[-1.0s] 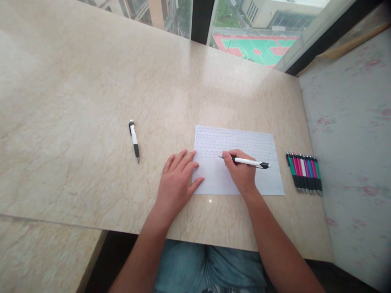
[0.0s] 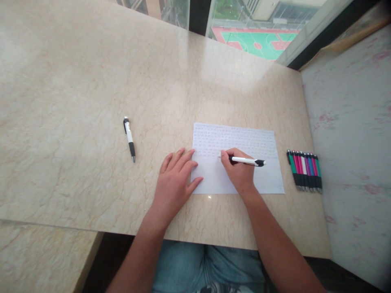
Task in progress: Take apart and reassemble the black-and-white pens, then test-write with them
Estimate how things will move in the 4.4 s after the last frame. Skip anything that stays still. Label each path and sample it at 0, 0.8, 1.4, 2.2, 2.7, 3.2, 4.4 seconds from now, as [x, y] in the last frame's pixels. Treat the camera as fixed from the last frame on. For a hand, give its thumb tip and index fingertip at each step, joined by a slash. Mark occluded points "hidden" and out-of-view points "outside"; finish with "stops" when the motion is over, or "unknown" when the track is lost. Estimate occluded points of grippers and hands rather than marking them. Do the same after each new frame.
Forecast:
black-and-white pen: [243, 160] [258, 159] [257, 155] [259, 158] [260, 153] [269, 157] [293, 164]
right hand: [224, 152]/[223, 161] [236, 149]/[233, 157] [254, 145]/[262, 130] [257, 149]/[262, 133] [251, 145]/[251, 138] [272, 159]/[270, 152] [294, 172]/[291, 169]

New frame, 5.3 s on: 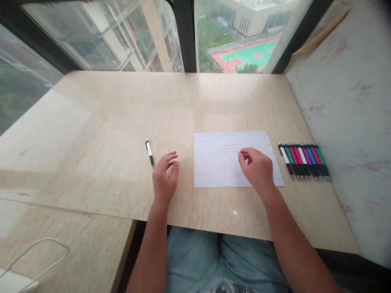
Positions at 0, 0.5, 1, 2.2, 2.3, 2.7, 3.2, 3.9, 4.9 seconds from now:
black-and-white pen (barrel with clip): [150, 153] [149, 147] [185, 154] [200, 166] [200, 166] [199, 166] [195, 165] [193, 167] [196, 165]
small silver pen tip cone: hidden hidden [201, 169] [223, 165] [223, 165] [223, 163] [224, 158] [215, 152] [214, 152]
black rubber pen grip sleeve: [152, 160] [171, 161] [194, 163] [215, 165] [215, 165] [211, 164] [208, 164] [208, 165] [234, 162]
left hand: [176, 163]/[177, 157] [153, 149]/[148, 157] [188, 157]/[186, 157] [207, 166]/[205, 164] [207, 166]/[205, 164] [206, 165]/[204, 163] [202, 164]/[201, 162] [200, 167]/[200, 164] [198, 165]/[196, 163]
right hand: [242, 155]/[240, 155] [226, 154]/[223, 156] [225, 153]/[223, 157] [223, 160]/[223, 170] [223, 160]/[224, 172] [222, 161]/[222, 168] [227, 158]/[224, 158] [217, 153]/[213, 149] [235, 165]/[231, 162]

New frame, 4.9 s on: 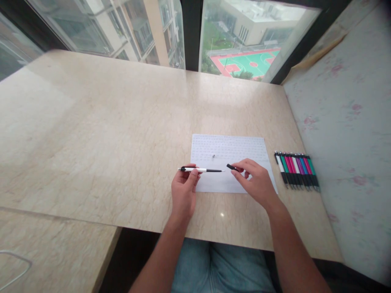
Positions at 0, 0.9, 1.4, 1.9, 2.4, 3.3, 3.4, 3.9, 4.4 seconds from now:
black rubber pen grip sleeve: [233, 168] [218, 157] stops
black plastic pen front tube: [214, 171] [217, 174] [219, 173] [218, 173] [218, 172] [218, 169] [219, 169] [224, 168] [233, 155]
left hand: [196, 170]/[194, 167] [202, 172]/[199, 167] [203, 172]/[202, 171] [202, 171]/[201, 169] [202, 172]/[201, 169] [201, 170]/[200, 168] [201, 171]/[200, 168] [199, 169]/[198, 167] [193, 168]/[193, 166]
right hand: [234, 171]/[230, 168] [219, 170]/[218, 181] [219, 175]/[219, 178] [223, 169]/[222, 180] [222, 171]/[222, 179] [223, 171]/[220, 172] [222, 172]/[220, 168] [228, 172]/[226, 170] [239, 162]/[235, 158]

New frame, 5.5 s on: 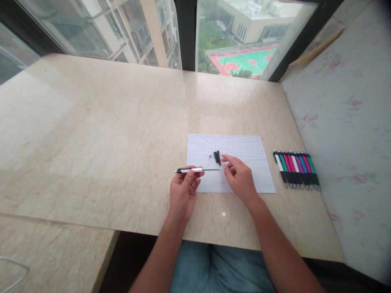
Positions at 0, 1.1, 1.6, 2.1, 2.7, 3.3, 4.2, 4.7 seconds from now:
black-and-white pen (barrel with clip): [190, 170] [185, 169] [186, 170] [190, 171] [188, 170] [189, 170] [198, 173] [195, 173]
thin black ink refill: [210, 170] [208, 168] [208, 169] [210, 171] [223, 165] [224, 158] stops
left hand: [194, 171]/[193, 168] [190, 169]/[188, 168] [192, 170]/[190, 167] [196, 171]/[194, 169] [193, 171]/[191, 168] [194, 170]/[193, 168] [203, 174]/[202, 171] [201, 174]/[199, 171]
right hand: [226, 166]/[221, 157] [226, 169]/[223, 172] [227, 160]/[226, 160] [220, 170]/[217, 176] [232, 167]/[231, 171] [229, 164]/[232, 168] [212, 172]/[208, 173] [230, 159]/[227, 159]

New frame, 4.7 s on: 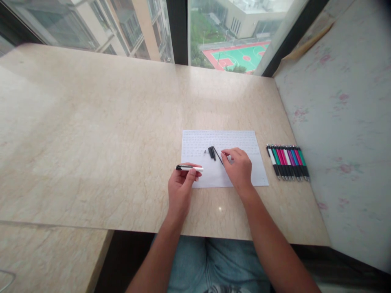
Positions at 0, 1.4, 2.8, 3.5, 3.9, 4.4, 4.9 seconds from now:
black-and-white pen (barrel with clip): [190, 168] [234, 150] [230, 153] [229, 152] [205, 163] [188, 166] [190, 165]
left hand: [196, 170]/[194, 167] [199, 171]/[198, 168] [208, 177]/[206, 185] [209, 178]/[209, 182] [206, 175]/[206, 172] [192, 169]/[194, 170] [194, 168]/[193, 167]
right hand: [225, 155]/[222, 154] [239, 157]/[238, 158] [209, 177]/[213, 188] [231, 159]/[235, 158] [216, 169]/[215, 169] [225, 153]/[220, 153] [222, 153]/[219, 154]

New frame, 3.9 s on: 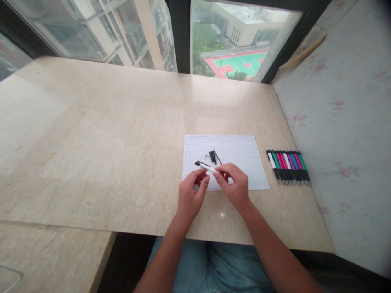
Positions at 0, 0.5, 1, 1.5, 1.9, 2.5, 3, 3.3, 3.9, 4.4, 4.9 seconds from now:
black-and-white pen (barrel with clip): [205, 166] [190, 169] [191, 169] [190, 169] [190, 170] [183, 169] [179, 167] [175, 168] [186, 168] [190, 169] [185, 168]
thin black ink refill: [219, 159] [219, 159] [219, 159] [219, 159] [219, 159] [220, 159] [216, 154] [211, 164] [208, 169] [208, 171] [204, 169]
left hand: [207, 178]/[207, 175] [194, 172]/[195, 174] [195, 171]/[194, 170] [194, 172]/[192, 169] [193, 173]/[192, 170] [185, 172]/[185, 169] [181, 171]/[181, 168] [180, 170]/[178, 168] [191, 171]/[189, 169] [195, 172]/[193, 169] [189, 170]/[188, 168]
right hand: [217, 173]/[216, 172] [225, 157]/[221, 157] [223, 157]/[220, 158] [205, 175]/[205, 174] [207, 173]/[207, 174] [225, 165]/[226, 166] [224, 160]/[223, 159] [220, 167]/[218, 168] [214, 172]/[213, 172] [211, 174]/[209, 170] [222, 160]/[217, 152]

